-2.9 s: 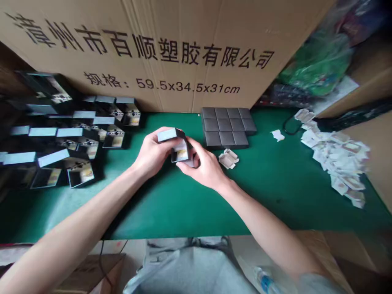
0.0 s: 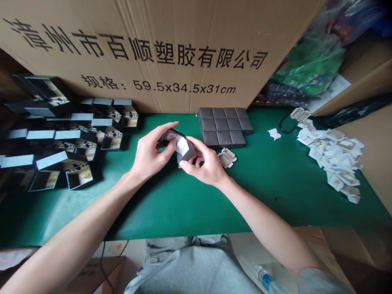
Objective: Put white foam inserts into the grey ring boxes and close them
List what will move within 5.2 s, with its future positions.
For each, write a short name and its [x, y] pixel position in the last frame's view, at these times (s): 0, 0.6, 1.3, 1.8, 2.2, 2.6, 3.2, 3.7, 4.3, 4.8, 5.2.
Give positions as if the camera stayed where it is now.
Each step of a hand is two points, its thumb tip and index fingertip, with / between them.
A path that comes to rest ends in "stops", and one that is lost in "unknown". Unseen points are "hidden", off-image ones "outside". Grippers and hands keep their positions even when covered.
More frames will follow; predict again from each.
grey hinged ring box: [180, 145] [179, 142] [175, 145] [167, 138] [169, 139] [170, 141] [172, 140] [178, 138] [179, 138] [186, 144] [190, 145]
white foam ring insert: [227, 158] [227, 158] [227, 158] [224, 158] [222, 159] [221, 161] [196, 161] [197, 151] [196, 151] [196, 157] [197, 158]
left hand: [176, 143]/[177, 125] [173, 135]/[172, 120] [175, 136]/[185, 134] [166, 126]/[172, 127] [168, 129]/[174, 130] [170, 132]/[175, 131] [172, 134]/[178, 129] [172, 135]/[182, 129] [175, 137]/[182, 129] [183, 146]/[177, 134] [183, 151]/[187, 132]
right hand: [180, 165]/[184, 139] [180, 164]/[188, 141] [177, 162]/[183, 140] [205, 151]/[204, 157] [222, 152]/[229, 158] [221, 158]/[222, 159] [203, 165]/[191, 149] [195, 167]/[199, 143] [194, 165]/[197, 143] [196, 166]/[196, 154] [195, 168]/[197, 157]

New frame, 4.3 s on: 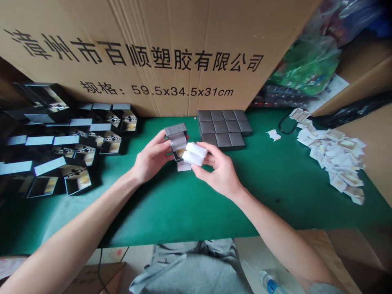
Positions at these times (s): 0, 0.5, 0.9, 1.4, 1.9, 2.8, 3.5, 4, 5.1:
grey hinged ring box: [178, 141] [185, 147] [189, 148] [193, 152] [196, 152] [191, 161] [186, 149] [187, 150] [194, 153]
white foam ring insert: [195, 154] [195, 160] [196, 162] [195, 163] [192, 162] [188, 170] [187, 157] [190, 158] [193, 159]
left hand: [173, 141]/[181, 132] [181, 149]/[176, 137] [181, 154]/[186, 135] [184, 154]/[184, 146] [187, 152]/[192, 149] [189, 157]/[197, 155] [185, 146]/[190, 137] [188, 149]/[193, 141] [189, 155]/[195, 142]
right hand: [193, 168]/[196, 146] [195, 169]/[195, 157] [195, 172]/[196, 160] [194, 172]/[196, 157] [194, 169]/[193, 155] [191, 174]/[190, 165] [195, 163]/[192, 153] [194, 163]/[192, 155] [196, 165]/[193, 157]

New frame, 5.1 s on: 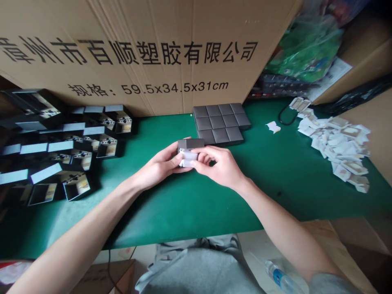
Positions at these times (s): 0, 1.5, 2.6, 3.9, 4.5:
left hand: [185, 154]/[191, 140] [190, 158]/[189, 139] [189, 159]/[192, 142] [186, 154]/[189, 139] [190, 164]/[191, 139]

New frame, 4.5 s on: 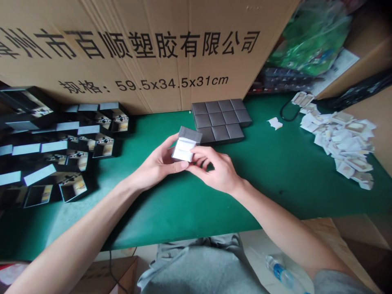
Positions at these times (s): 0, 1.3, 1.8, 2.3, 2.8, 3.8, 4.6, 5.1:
grey hinged ring box: [186, 146] [186, 146] [184, 146] [184, 145] [186, 149] [190, 152] stops
white foam ring insert: [183, 151] [181, 153] [181, 152] [180, 152] [182, 154] [184, 157] [181, 156] [183, 159]
left hand: [189, 164]/[190, 137] [185, 164]/[191, 142] [186, 164]/[191, 145] [187, 164]/[191, 140] [188, 167]/[192, 137] [181, 168]/[194, 145] [194, 169]/[194, 147] [189, 156]/[197, 152]
right hand: [189, 168]/[189, 155] [191, 161]/[191, 159] [191, 161]/[190, 158] [190, 162]/[189, 158] [191, 162]/[192, 162] [189, 167]/[193, 170] [202, 157]/[189, 156] [200, 161]/[193, 159]

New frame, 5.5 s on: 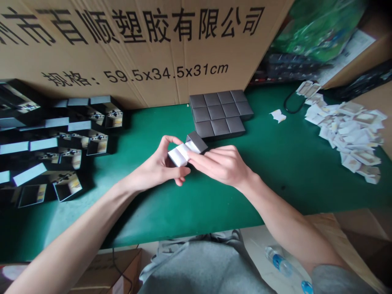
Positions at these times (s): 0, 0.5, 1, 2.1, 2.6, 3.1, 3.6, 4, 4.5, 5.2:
white foam ring insert: [179, 155] [180, 149] [182, 151] [180, 150] [180, 146] [185, 150] [186, 151] [188, 154] [184, 158] [177, 153]
left hand: [193, 169]/[184, 145] [186, 163]/[188, 137] [189, 164]/[186, 137] [193, 158]/[188, 143] [187, 153]/[180, 134] [191, 159]/[187, 137] [190, 158]/[188, 139] [191, 160]/[188, 141] [190, 160]/[190, 145] [188, 155]/[181, 141]
right hand: [197, 157]/[189, 155] [194, 158]/[189, 155] [194, 155]/[191, 157] [194, 156]/[184, 149] [193, 152]/[196, 124] [198, 151]/[190, 134] [202, 149]/[187, 137] [201, 148]/[186, 138] [198, 152]/[183, 141] [192, 156]/[183, 136]

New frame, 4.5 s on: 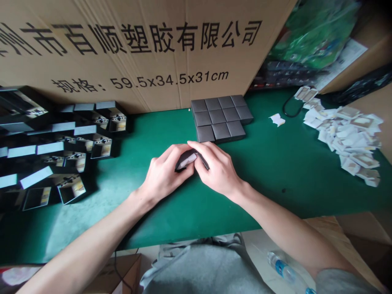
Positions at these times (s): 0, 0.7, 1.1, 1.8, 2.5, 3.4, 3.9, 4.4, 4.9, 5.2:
grey hinged ring box: [190, 158] [187, 154] [186, 142] [185, 142] [193, 139] [187, 139] [185, 139] [180, 135] [174, 138] [163, 140]
white foam ring insert: [187, 161] [180, 156] [181, 146] [187, 148] [193, 146] [194, 151] [196, 146] [188, 146] [188, 151] [186, 157]
left hand: [192, 163]/[192, 149] [190, 158]/[184, 145] [166, 133]/[176, 132] [177, 144]/[184, 137] [188, 158]/[187, 132] [185, 154]/[184, 133] [182, 151]/[182, 133] [175, 145]/[179, 132] [165, 140]/[175, 133] [168, 140]/[173, 139]
right hand: [200, 155]/[186, 145] [195, 159]/[187, 139] [201, 149]/[200, 130] [203, 145]/[207, 141] [193, 152]/[189, 143] [193, 152]/[194, 142] [197, 148]/[188, 146] [189, 151]/[183, 143] [188, 153]/[185, 154] [186, 158]/[181, 156]

